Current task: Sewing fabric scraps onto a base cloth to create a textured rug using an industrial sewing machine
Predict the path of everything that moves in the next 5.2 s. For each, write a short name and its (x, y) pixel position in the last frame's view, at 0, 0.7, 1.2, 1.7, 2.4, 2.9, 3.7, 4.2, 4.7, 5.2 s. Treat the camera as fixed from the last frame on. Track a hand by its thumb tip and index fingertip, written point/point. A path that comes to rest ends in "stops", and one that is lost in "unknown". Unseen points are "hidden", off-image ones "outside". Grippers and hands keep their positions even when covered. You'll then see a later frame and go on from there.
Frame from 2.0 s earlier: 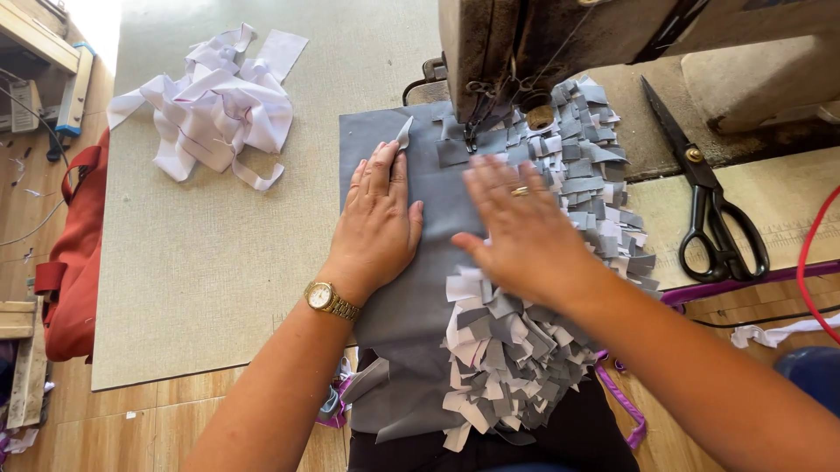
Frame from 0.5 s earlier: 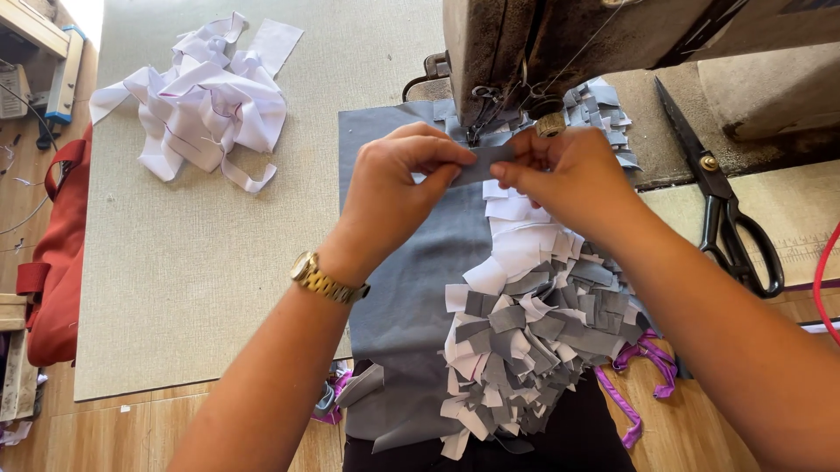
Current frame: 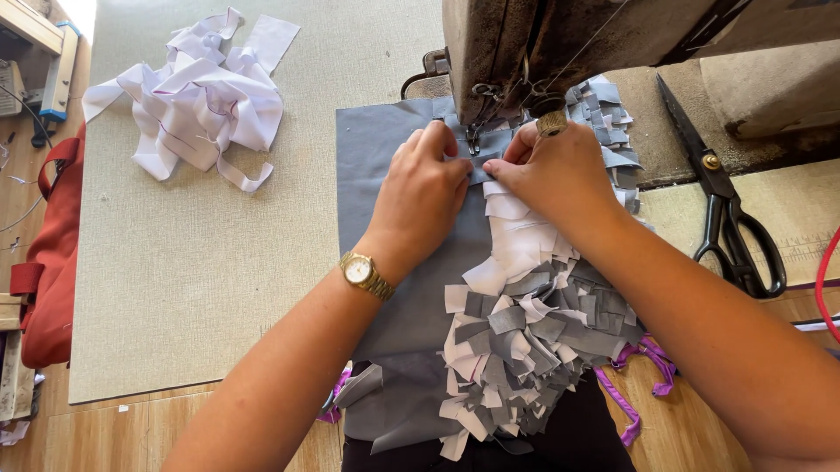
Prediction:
gray and white shaggy rug on base cloth: (483, 262) (483, 262) (483, 262) (480, 266) (477, 255) (477, 243) (482, 227) stops
small gray fabric scrap: (478, 168) (486, 168) (480, 171) (478, 171) (476, 163) (474, 149) (462, 147) stops
left hand: (462, 176)/(468, 173) (462, 198)/(483, 184) (455, 206)/(470, 179) (449, 205)/(466, 187) (446, 192)/(462, 175) (444, 176)/(462, 161) (451, 165)/(433, 100) (455, 126)/(444, 82) (407, 73)/(409, 58) (430, 71)/(423, 74)
right hand: (496, 166)/(508, 168) (519, 184)/(521, 172) (504, 189)/(492, 177) (502, 191)/(491, 181) (495, 177)/(489, 167) (503, 162)/(497, 157) (478, 173)/(514, 112) (501, 262)/(504, 186) (562, 296)/(554, 229) (738, 271)/(757, 234)

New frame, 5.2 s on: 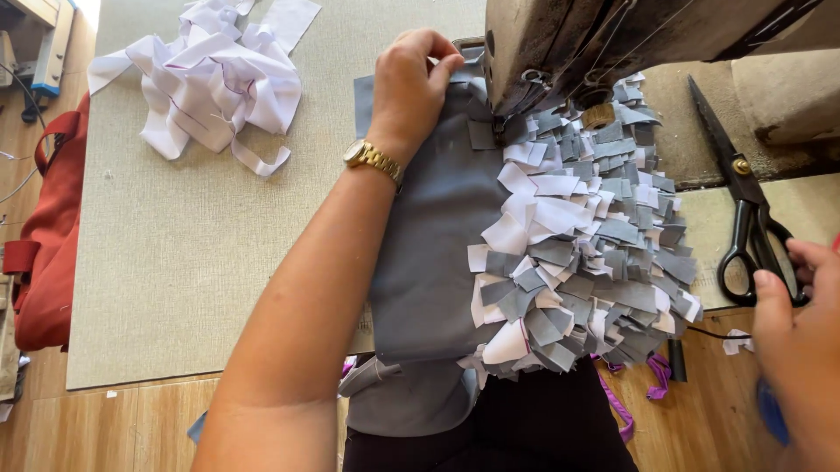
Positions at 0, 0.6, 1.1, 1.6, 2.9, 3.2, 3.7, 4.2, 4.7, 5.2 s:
large black scissors: (748, 190) (712, 267) (553, 263) (515, 211) (762, 196) stops
large gray fabric offcut: (407, 397) (407, 397) (407, 397) (407, 397) (407, 397) (407, 397) outside outside outside (281, 352)
left hand: (458, 58)/(451, 62) (448, 74)/(446, 81) (440, 78)/(438, 88) (437, 84)/(432, 94) (177, 404)/(169, 400) (333, 386)/(320, 344) (384, 438)/(382, 430) outside outside/(57, 457) (309, 328)/(271, 273)
right hand: (763, 276)/(784, 240) (788, 357)/(737, 326) (616, 330)/(581, 336) (549, 255)/(534, 278) (739, 257)/(776, 235) (703, 345)/(707, 333) (522, 457)/(507, 425) outside (348, 297)/(343, 272) (431, 236)/(420, 187)

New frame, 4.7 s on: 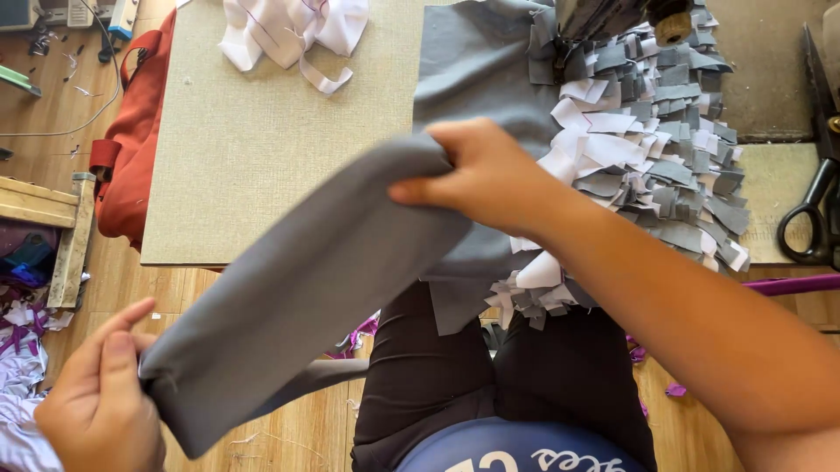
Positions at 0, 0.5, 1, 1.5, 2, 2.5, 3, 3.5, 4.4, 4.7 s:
large black scissors: (827, 151) (827, 151) (827, 151) (678, 283) (429, 291) (401, 278) (398, 272) (384, 250) (340, 212) (341, 206)
large gray fabric offcut: (308, 282) (355, 211) (308, 197) (291, 203) (287, 205) (287, 201) (289, 205) (292, 205) (288, 210) (289, 214)
left hand: (114, 334)/(134, 303) (353, 232)/(325, 177) (314, 218)/(278, 172) (320, 232)/(272, 163) (323, 229)/(273, 160) (329, 231)/(265, 160) (332, 234)/(262, 164) stops
right hand: (397, 194)/(393, 173) (480, 151)/(475, 103) (793, 225)/(839, 204) (743, 386)/(702, 324) (486, 354)/(492, 358) (437, 351)/(459, 346) (423, 334)/(468, 334) (396, 308)/(450, 310) (328, 268)/(396, 276) (325, 256)/(376, 259)

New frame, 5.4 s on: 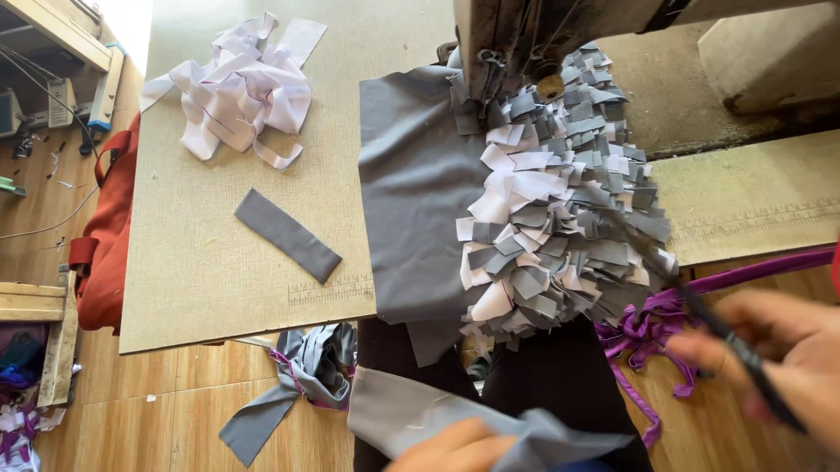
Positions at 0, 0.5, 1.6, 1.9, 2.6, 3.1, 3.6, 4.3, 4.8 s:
gray and white shaggy rug on base cloth: (495, 199) (495, 199) (498, 240) (506, 223) stops
large black scissors: (696, 308) (736, 174) stops
large gray fabric offcut: (416, 344) (510, 378) (441, 393) (423, 397) stops
long gray fabric strip: (287, 236) (287, 236) (287, 236) (287, 236) (287, 236) (287, 236) (287, 236) (287, 242) (403, 351)
right hand: (667, 344)/(689, 352) (713, 248)/(754, 226) (632, 379)/(640, 372) (497, 312)/(476, 258) (505, 246)/(534, 168) (476, 221)/(504, 150) (458, 225)/(479, 147) (520, 237)/(514, 162) (417, 371)/(406, 299)

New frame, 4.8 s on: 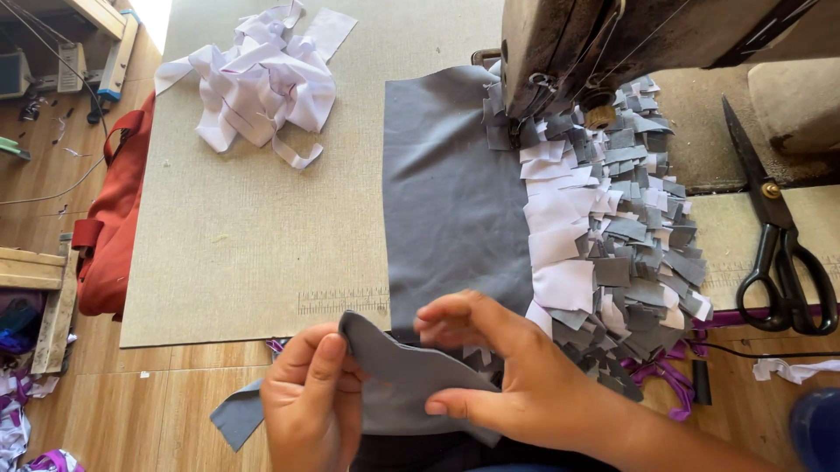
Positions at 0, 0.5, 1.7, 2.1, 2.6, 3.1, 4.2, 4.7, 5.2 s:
long gray fabric strip: (413, 366) (451, 388) (391, 195) (408, 196) (396, 199) (385, 196) (389, 189) (402, 190) (401, 190)
left hand: (331, 342)/(345, 332) (366, 370)/(372, 370) (479, 201)/(490, 172) (493, 229)/(508, 183) (487, 196)/(486, 187) (479, 178)/(478, 170) (487, 168)/(493, 162) (493, 192)/(503, 164) (483, 168)/(497, 150)
right hand: (433, 397)/(427, 320) (509, 402)/(506, 365) (529, 176)/(524, 151) (561, 163)/(546, 145) (557, 175)/(559, 168) (579, 162)/(561, 157) (520, 203)/(527, 169) (548, 165)/(567, 163) (553, 146)/(562, 153)

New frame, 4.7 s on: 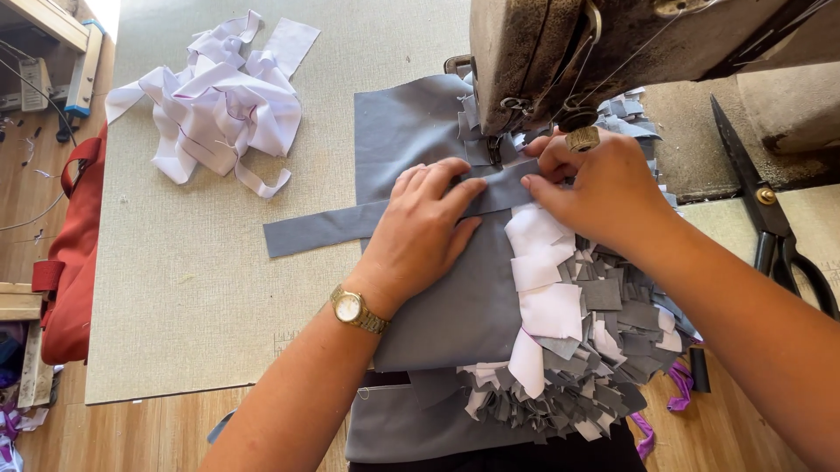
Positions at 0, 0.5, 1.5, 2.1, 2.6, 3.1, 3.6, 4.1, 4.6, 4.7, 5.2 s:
long gray fabric strip: (377, 218) (377, 216) (389, 212) (387, 204) (387, 202) (388, 189) (392, 183) stops
left hand: (472, 218)/(480, 189) (460, 192)/(474, 172) (487, 236)/(501, 192) (484, 234)/(494, 192) (483, 234)/(491, 196) (479, 225)/(484, 191) (476, 219)/(484, 185) (476, 217)/(486, 179) (475, 217)/(489, 178) stops
right hand: (528, 185)/(548, 182) (533, 164)/(543, 170) (536, 180)/(537, 168) (528, 198)/(512, 185) (535, 197)/(516, 184) (532, 187)/(517, 177) (543, 177)/(537, 171) (537, 198)/(533, 186) (548, 199)/(545, 171) (556, 186)/(551, 169) (558, 188)/(554, 163)

